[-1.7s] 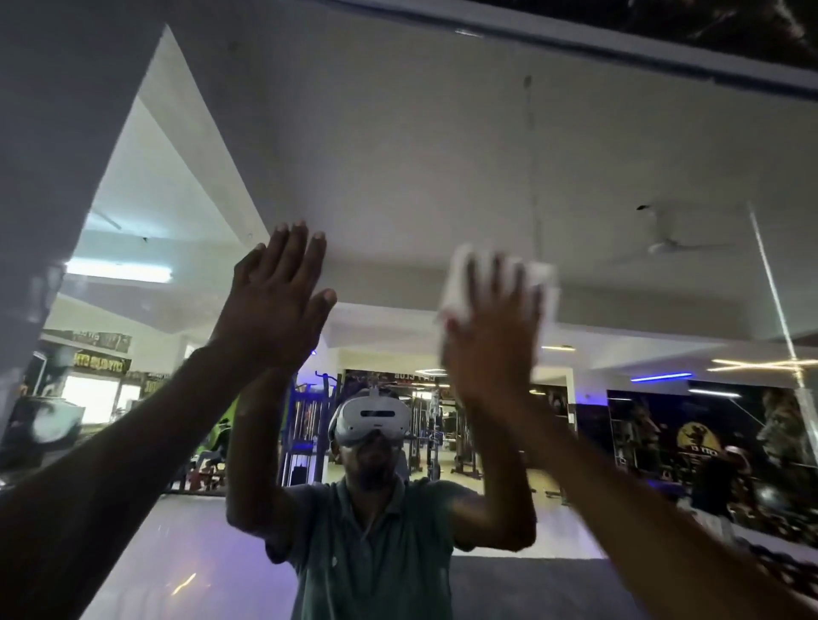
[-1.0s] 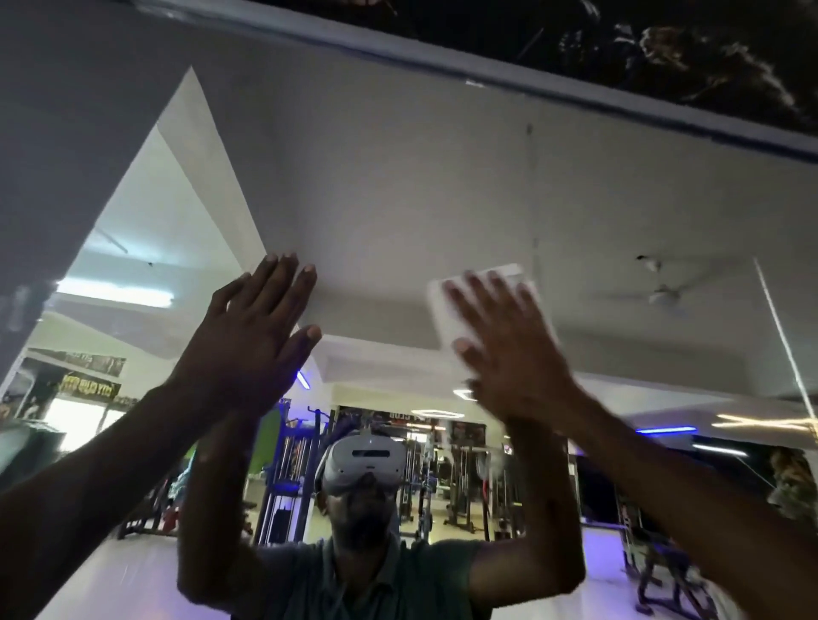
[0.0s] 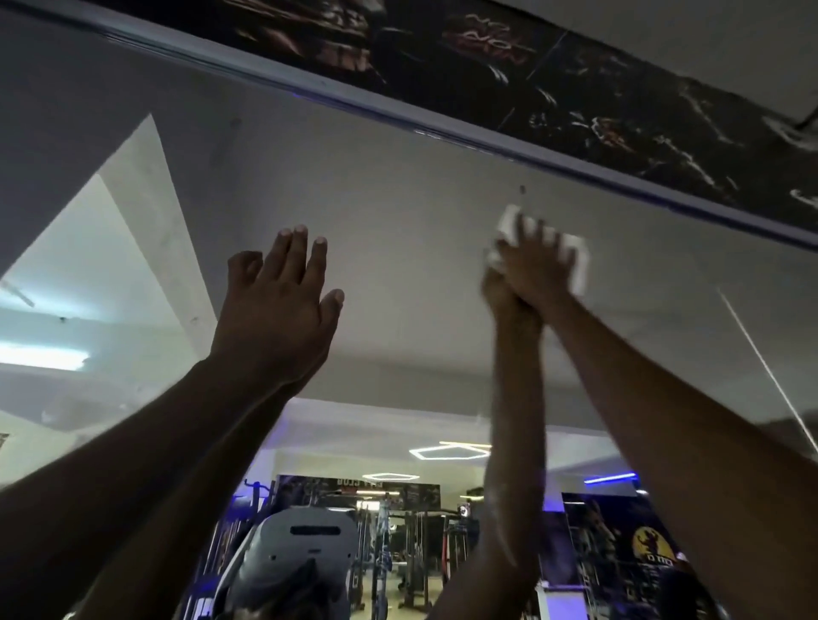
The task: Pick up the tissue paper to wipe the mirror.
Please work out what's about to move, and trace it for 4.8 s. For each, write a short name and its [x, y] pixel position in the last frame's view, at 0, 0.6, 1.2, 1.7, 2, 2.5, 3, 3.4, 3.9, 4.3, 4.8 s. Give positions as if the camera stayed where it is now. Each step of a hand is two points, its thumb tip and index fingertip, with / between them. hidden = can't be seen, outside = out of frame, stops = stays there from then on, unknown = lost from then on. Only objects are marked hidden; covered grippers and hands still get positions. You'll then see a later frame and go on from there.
folded white tissue paper: [541, 252] [657, 331] [644, 354] [656, 400] [493, 466] [453, 466] [470, 513] [548, 440] [491, 459] [590, 434] [589, 420]
left hand: [333, 288]/[311, 246] [335, 291]/[314, 246] [362, 388]/[340, 333] [364, 423]/[339, 355] [353, 431]/[346, 362] [322, 436]/[325, 368] stops
right hand: [490, 240]/[513, 218] [620, 319]/[631, 296] [607, 350]/[613, 312] [623, 408]/[622, 358] [433, 489]/[442, 399] [375, 496]/[403, 404] [399, 552]/[419, 446] [492, 446]/[530, 384] [435, 466]/[471, 392] [547, 419]/[576, 384] [549, 414]/[580, 374]

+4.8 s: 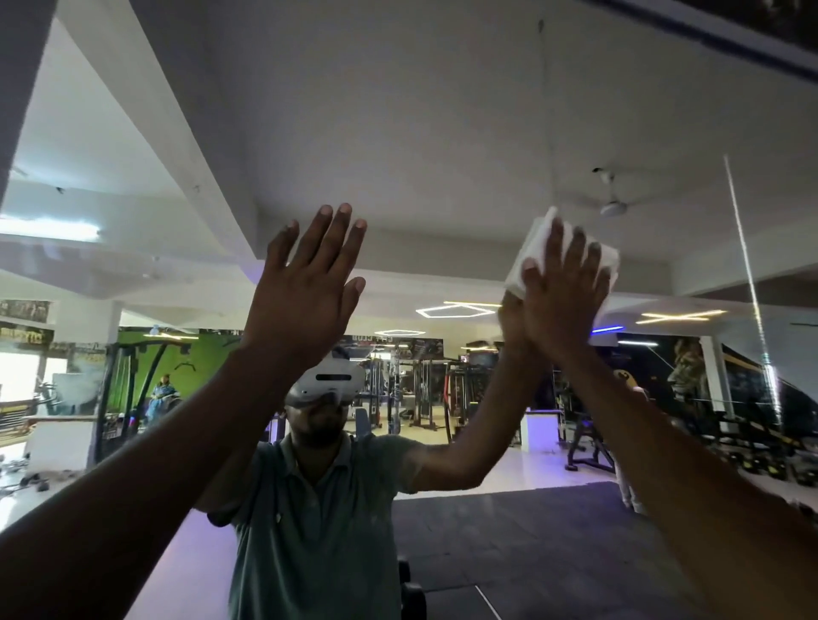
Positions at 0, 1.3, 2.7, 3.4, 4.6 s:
folded white tissue paper: [564, 261] [545, 357] [509, 380] [614, 350] [621, 414]
left hand: [357, 272]/[353, 217] [403, 330]/[392, 269] [396, 331]/[389, 272] [442, 339]/[433, 282] [518, 362]/[517, 309]
right hand: [533, 255]/[565, 225] [508, 374]/[526, 316] [470, 389]/[459, 335] [582, 334]/[599, 293] [573, 431]/[586, 372]

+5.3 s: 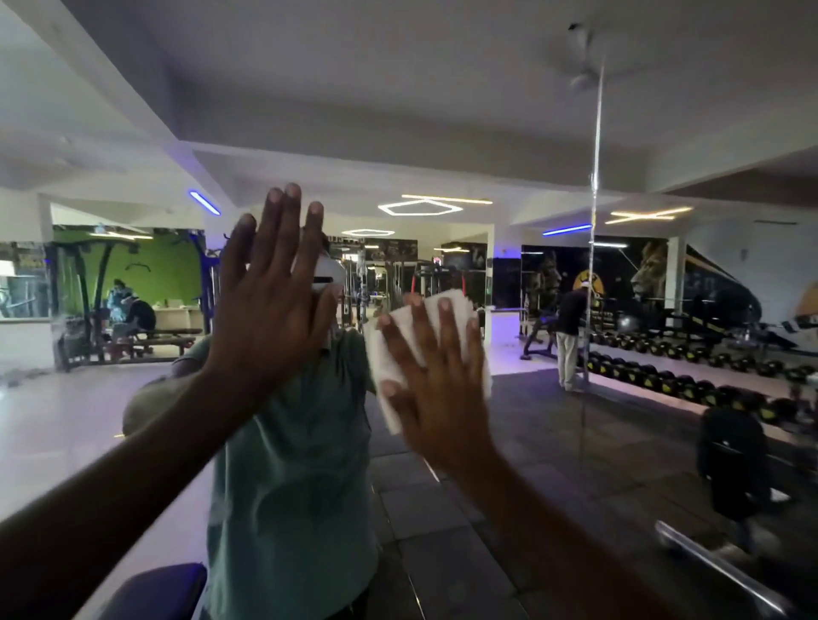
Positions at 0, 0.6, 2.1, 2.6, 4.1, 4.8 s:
folded white tissue paper: [427, 358] [449, 350] [329, 254] [299, 199] outside outside
left hand: [330, 274]/[306, 202] [273, 332]/[250, 261] outside outside outside outside
right hand: [385, 376]/[390, 312] [409, 344]/[435, 293] [288, 228]/[342, 188] [241, 186]/[280, 124] outside outside

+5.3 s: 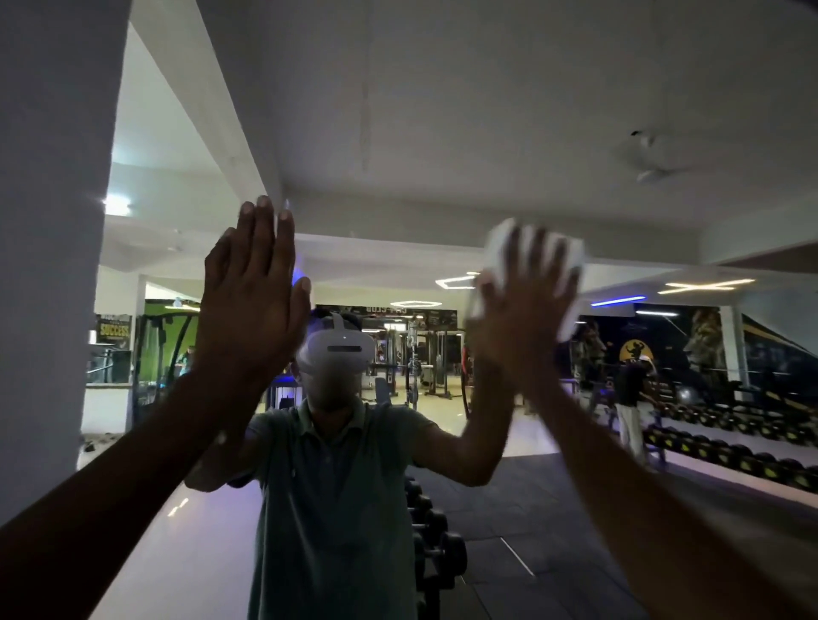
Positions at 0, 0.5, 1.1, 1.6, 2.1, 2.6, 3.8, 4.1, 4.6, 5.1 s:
folded white tissue paper: [528, 276] [638, 352] [601, 431] [653, 481] [733, 491] [761, 501] [620, 542] [642, 511] [619, 424] [594, 413]
left hand: [299, 274]/[273, 211] [381, 342]/[380, 282] [411, 402]/[392, 341] [435, 461]/[412, 399] [513, 478]/[503, 415] [554, 515]/[545, 454] [423, 522]/[398, 457] [421, 525]/[398, 460] [355, 472]/[333, 409] [340, 453]/[316, 391]
right hand: [489, 265]/[526, 222] [627, 334]/[654, 318] [579, 407]/[621, 379] [633, 457]/[671, 438] [733, 476]/[756, 468] [761, 497]/[777, 476] [597, 519]/[639, 498] [625, 500]/[658, 467] [588, 428]/[603, 380] [564, 411]/[583, 364]

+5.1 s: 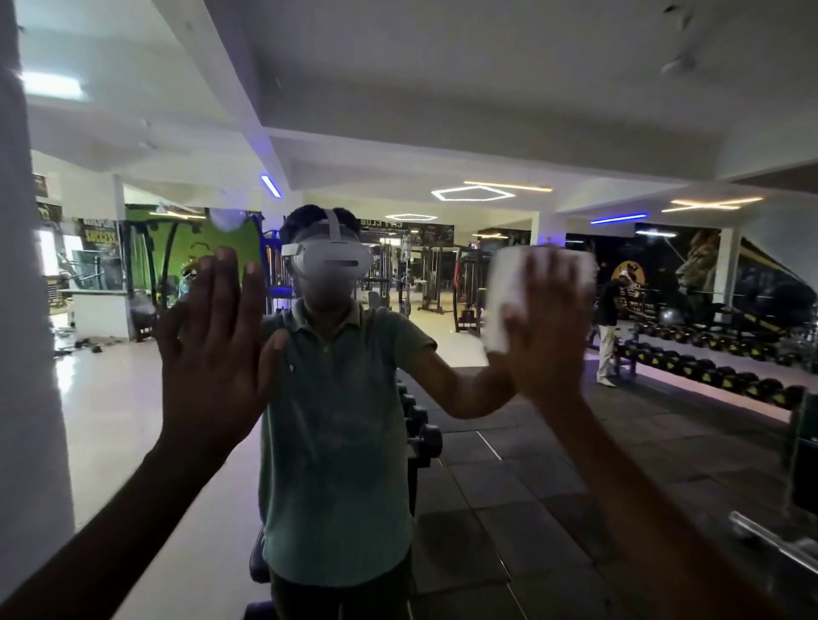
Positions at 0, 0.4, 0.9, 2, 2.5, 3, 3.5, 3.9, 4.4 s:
folded white tissue paper: [539, 300] [427, 342] [350, 233] [339, 40] [336, 172] [414, 245] [449, 236] [362, 93] outside
left hand: [275, 328]/[244, 265] [262, 333]/[244, 269] [115, 148]/[70, 62] [101, 157]/[75, 74] [100, 156]/[73, 73] [209, 233]/[189, 161] [269, 222]/[250, 147] [229, 76]/outside [261, 35]/outside
right hand: [510, 299]/[536, 252] [398, 363]/[399, 304] [312, 237]/[295, 171] [295, 57]/outside [293, 195]/[289, 120] [385, 248]/[398, 185] [426, 245]/[432, 181] [310, 113]/[306, 31] outside

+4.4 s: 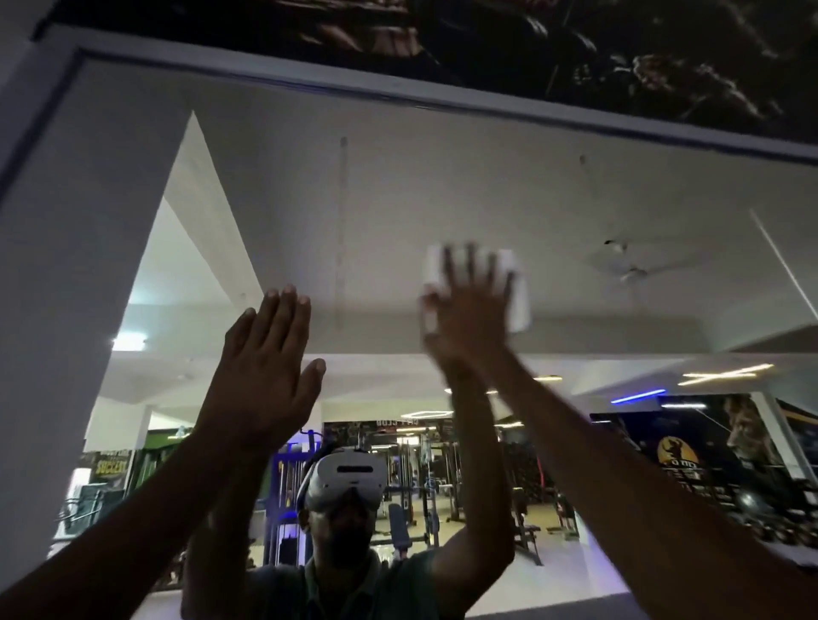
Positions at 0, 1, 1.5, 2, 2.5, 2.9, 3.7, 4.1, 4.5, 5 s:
folded white tissue paper: [476, 289] [629, 308] [633, 304] [576, 369] [492, 370] [356, 318] [436, 240] [331, 239] [306, 207] [352, 282]
left hand: [316, 358]/[300, 300] [388, 340]/[372, 295] [392, 343]/[372, 295] [431, 364]/[413, 313] [356, 343]/[355, 305] [263, 350]/[261, 299] [202, 317]/[178, 265] stops
right hand: [430, 288]/[451, 252] [603, 302]/[616, 278] [604, 311]/[619, 279] [553, 380]/[554, 331] [463, 383]/[464, 331] [311, 334]/[315, 284] [395, 233]/[424, 205] [297, 249]/[310, 209] [260, 207]/[273, 168] [308, 280]/[331, 241]

